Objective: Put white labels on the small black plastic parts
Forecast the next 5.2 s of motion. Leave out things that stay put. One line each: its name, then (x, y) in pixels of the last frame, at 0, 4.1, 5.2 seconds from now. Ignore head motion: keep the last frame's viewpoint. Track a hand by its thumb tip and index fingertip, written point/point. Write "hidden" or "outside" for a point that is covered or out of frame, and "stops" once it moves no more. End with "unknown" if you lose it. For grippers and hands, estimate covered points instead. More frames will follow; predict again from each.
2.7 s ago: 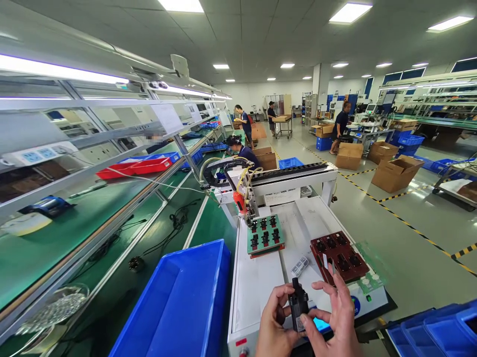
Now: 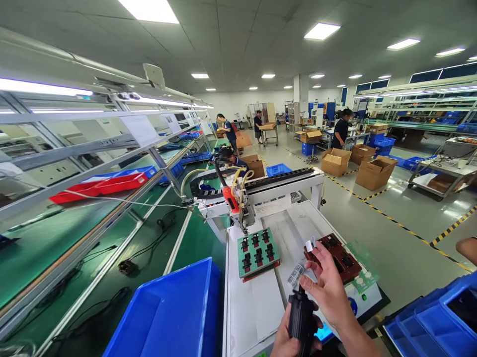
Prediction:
small black plastic pump part: (348, 262) (306, 304) (308, 300)
small white label: (314, 241) (319, 302) (307, 314)
left hand: (295, 345)/(305, 300) (306, 326)/(297, 292) (310, 322)/(302, 290)
right hand: (303, 273)/(316, 244) (324, 295)/(322, 305) (313, 305)/(316, 292)

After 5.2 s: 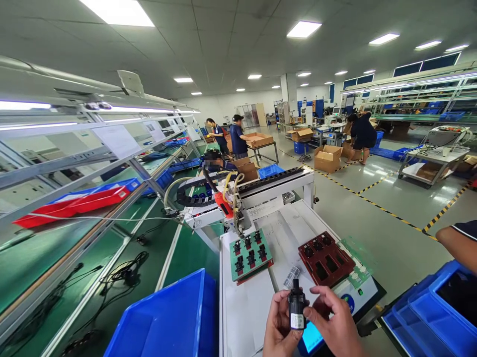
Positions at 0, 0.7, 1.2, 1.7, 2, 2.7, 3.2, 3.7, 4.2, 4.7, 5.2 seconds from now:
small black plastic pump part: (297, 305) (310, 304) (299, 307) (294, 314) (293, 314) (292, 319) (293, 321) (297, 317) (298, 320) (295, 326) (292, 326)
small white label: (297, 320) hidden hidden (298, 331) (298, 334) (297, 339) (299, 341) (302, 332) (303, 337) (303, 344) (300, 345)
left hand: (298, 329)/(292, 295) (310, 320)/(300, 300) (297, 320)/(296, 308) (305, 332)/(280, 309) (302, 328)/(278, 319) (301, 331)/(278, 326) (303, 333)/(278, 330) (310, 333)/(284, 310) (308, 339)/(284, 314) (300, 342)/(281, 331) (295, 339)/(277, 335)
right hand: (303, 309)/(307, 295) (315, 324)/(320, 311) (315, 321)/(306, 314) (310, 330)/(306, 331) (313, 332)/(304, 330) (311, 333)/(304, 339) (311, 336)/(302, 337) (320, 322)/(309, 313) (315, 335)/(310, 321) (312, 343)/(306, 332) (311, 343)/(303, 339)

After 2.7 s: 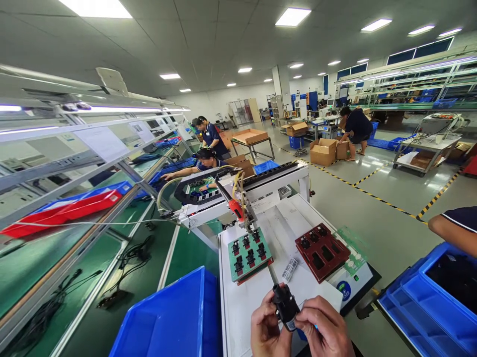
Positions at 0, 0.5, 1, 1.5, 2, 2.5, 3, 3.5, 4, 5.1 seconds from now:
small black plastic pump part: (286, 306) (287, 308) (291, 304) (292, 307) (289, 312) (286, 313) (292, 315) (290, 312) (293, 310) (290, 307)
small white label: (291, 324) (292, 326) (296, 318) (296, 322) (297, 328) (294, 330) (299, 331) (298, 325) (299, 326) (291, 325)
left hand: (294, 317)/(273, 314) (296, 318)/(273, 317) (302, 318)/(278, 299) (301, 324)/(278, 302) (293, 327)/(276, 318) (289, 324)/(272, 322) (297, 326)/(283, 324) (291, 320)/(276, 317) (294, 318)/(282, 312) (302, 331)/(285, 302)
right hand: (303, 318)/(297, 324) (304, 320)/(295, 323) (312, 307)/(303, 300) (308, 320)/(303, 308) (305, 327)/(299, 317) (304, 327)/(296, 324) (308, 318)/(305, 325) (314, 315)/(309, 312) (309, 321)/(304, 326) (292, 320)/(302, 321)

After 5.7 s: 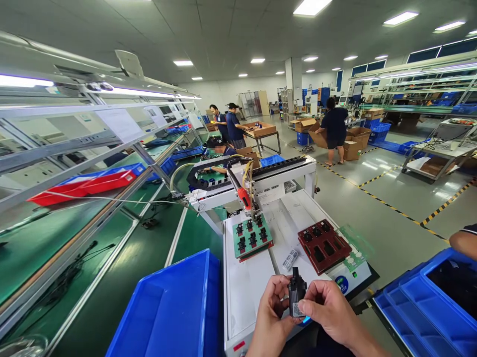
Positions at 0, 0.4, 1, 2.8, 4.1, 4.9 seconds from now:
small black plastic pump part: (297, 294) (299, 297) (305, 296) (294, 303) hidden hidden
label backing sheet: (304, 272) (304, 272) (304, 272) (304, 272) (304, 272) (297, 265)
small white label: (298, 309) (298, 313) hidden (296, 320) hidden hidden
left hand: (307, 316)/(291, 288) (311, 324)/(291, 292) (306, 314)/(297, 297) (297, 318)/(284, 299) (310, 306)/(311, 299) (299, 287)/(292, 270)
right hand: (298, 304)/(307, 310) (299, 310)/(308, 317) (302, 312)/(308, 318) (302, 309)/(298, 322) (368, 293)/(358, 280) (310, 283)/(310, 289)

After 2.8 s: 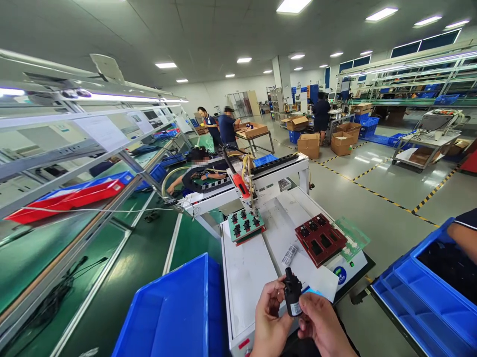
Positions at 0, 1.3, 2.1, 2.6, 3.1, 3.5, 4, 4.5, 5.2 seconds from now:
label backing sheet: (307, 272) (307, 272) (295, 260) (297, 248) (297, 242) (300, 237) (300, 227) (300, 223) (307, 213)
left hand: (297, 307)/(284, 291) (311, 297)/(311, 290) (299, 280)/(291, 264) (300, 258)/(300, 260) (294, 247)/(295, 255) (294, 246)/(296, 250) (292, 244)/(293, 253) (294, 246)/(295, 258) (303, 259)/(298, 253)
right hand: (300, 297)/(298, 311) (364, 279)/(355, 268) (309, 275)/(309, 281) (304, 254)/(304, 257) (304, 247)/(301, 250) (304, 245)/(302, 231) (305, 243)/(301, 235) (301, 243)/(303, 226) (306, 224)/(304, 212)

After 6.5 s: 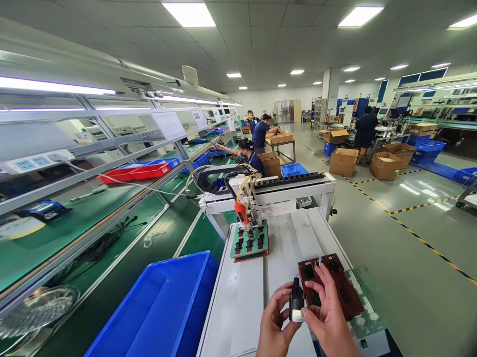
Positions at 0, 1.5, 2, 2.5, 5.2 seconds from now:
small black plastic pump part: (323, 268) hidden (300, 306) (299, 305) hidden
small black plastic pump part: (333, 265) (333, 265) (333, 265) (333, 265) (295, 299)
small white label: (320, 260) hidden hidden (312, 276) hidden

